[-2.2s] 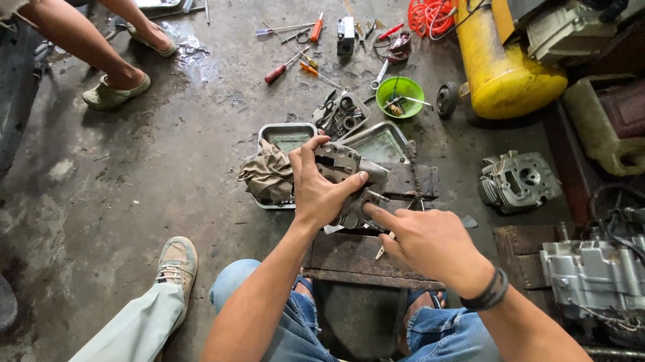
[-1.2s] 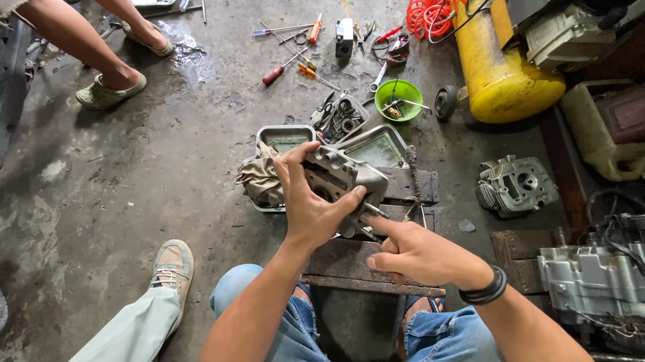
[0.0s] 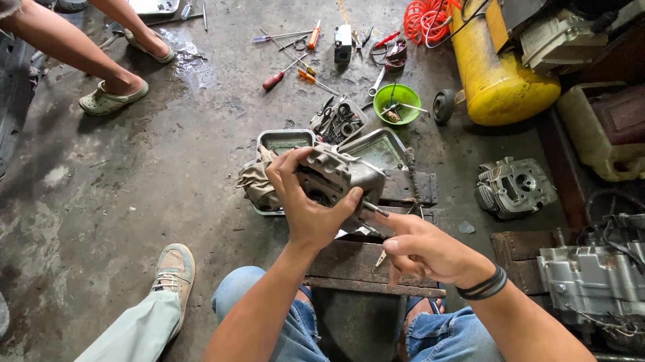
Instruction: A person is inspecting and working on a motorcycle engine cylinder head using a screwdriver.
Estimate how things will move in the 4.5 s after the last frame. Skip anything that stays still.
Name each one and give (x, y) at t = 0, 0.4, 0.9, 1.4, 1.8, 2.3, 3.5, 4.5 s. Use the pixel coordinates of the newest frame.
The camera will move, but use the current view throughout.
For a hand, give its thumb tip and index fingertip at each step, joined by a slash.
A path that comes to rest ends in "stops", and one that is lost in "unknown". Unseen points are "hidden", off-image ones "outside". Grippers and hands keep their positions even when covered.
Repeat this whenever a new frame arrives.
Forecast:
grey metal engine cylinder head: (339, 187) (329, 182) (329, 177) (323, 177) (324, 177) (335, 183) (332, 187) (340, 189)
left hand: (359, 189)/(306, 149) (341, 183)/(293, 150) (336, 181)/(290, 148) (335, 186)/(281, 153) (340, 188)/(285, 155) (348, 192)/(297, 158) (350, 188)/(300, 156) (360, 190)/(319, 149)
right hand: (386, 251)/(355, 214) (395, 223)/(349, 211) (422, 207)/(342, 208) (417, 210)/(344, 208) (406, 216)/(344, 209) (389, 226)/(344, 213) (354, 261)/(341, 222) (367, 259)/(371, 222)

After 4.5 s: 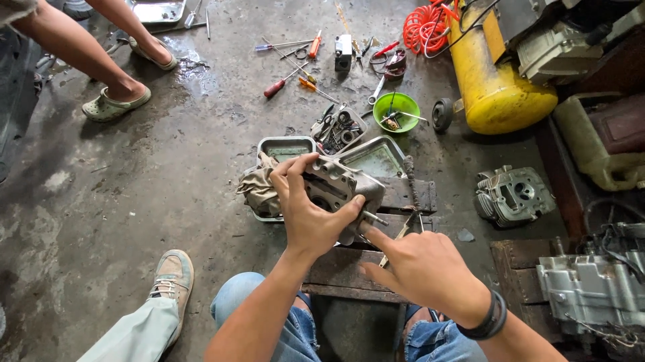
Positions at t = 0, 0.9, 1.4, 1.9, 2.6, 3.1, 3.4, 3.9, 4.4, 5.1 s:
grey metal engine cylinder head: (340, 197) (338, 196) (359, 212) (360, 212) (362, 208) stops
left hand: (359, 198)/(318, 157) (355, 193)/(317, 154) (372, 199)/(338, 170) (378, 201)/(353, 171) (385, 199)/(364, 171) (385, 196)/(365, 171) (382, 188)/(361, 170) stops
right hand: (365, 267)/(370, 230) (367, 265)/(364, 222) (377, 261)/(375, 228) (400, 256)/(374, 230) (399, 245)/(381, 231) (393, 250)/(377, 230) (393, 247)/(377, 221) (397, 243)/(380, 218) (399, 240)/(381, 219) (403, 238)/(383, 217)

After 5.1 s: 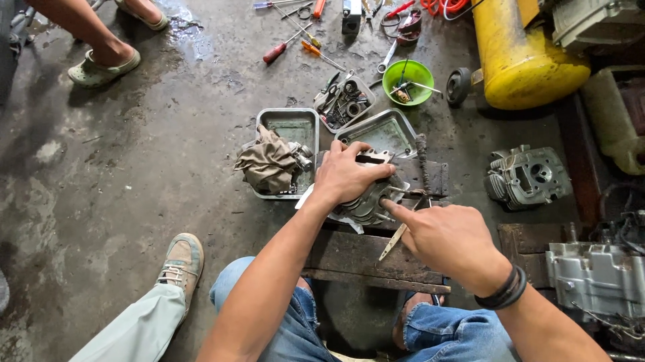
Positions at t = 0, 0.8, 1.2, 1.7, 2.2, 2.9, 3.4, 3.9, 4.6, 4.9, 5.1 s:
right hand: (411, 227)/(390, 203) (410, 235)/(392, 205) (403, 232)/(391, 205) (399, 232)/(392, 205) (397, 235)/(394, 205) (399, 234)/(391, 204) (403, 234)/(392, 205) stops

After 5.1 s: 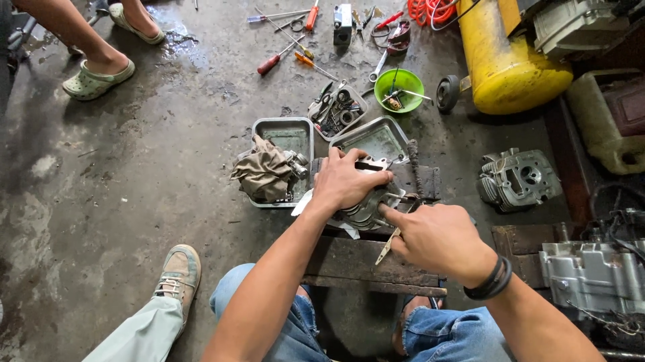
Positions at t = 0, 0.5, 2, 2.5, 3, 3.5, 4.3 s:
right hand: (399, 234)/(387, 211) (396, 234)/(385, 210) (388, 238)/(379, 215) (386, 237)/(378, 223) (387, 219)/(367, 211) (393, 216)/(373, 210) (384, 225)/(380, 224)

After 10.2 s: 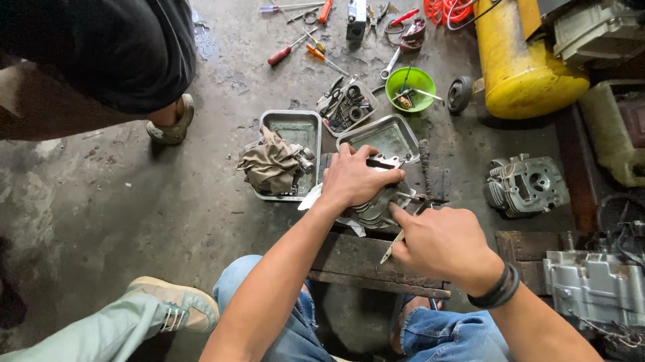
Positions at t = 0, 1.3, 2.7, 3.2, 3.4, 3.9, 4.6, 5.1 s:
right hand: (406, 238)/(396, 205) (392, 239)/(395, 207) (390, 243)/(396, 211) (393, 237)/(395, 210) (392, 238)/(395, 210) stops

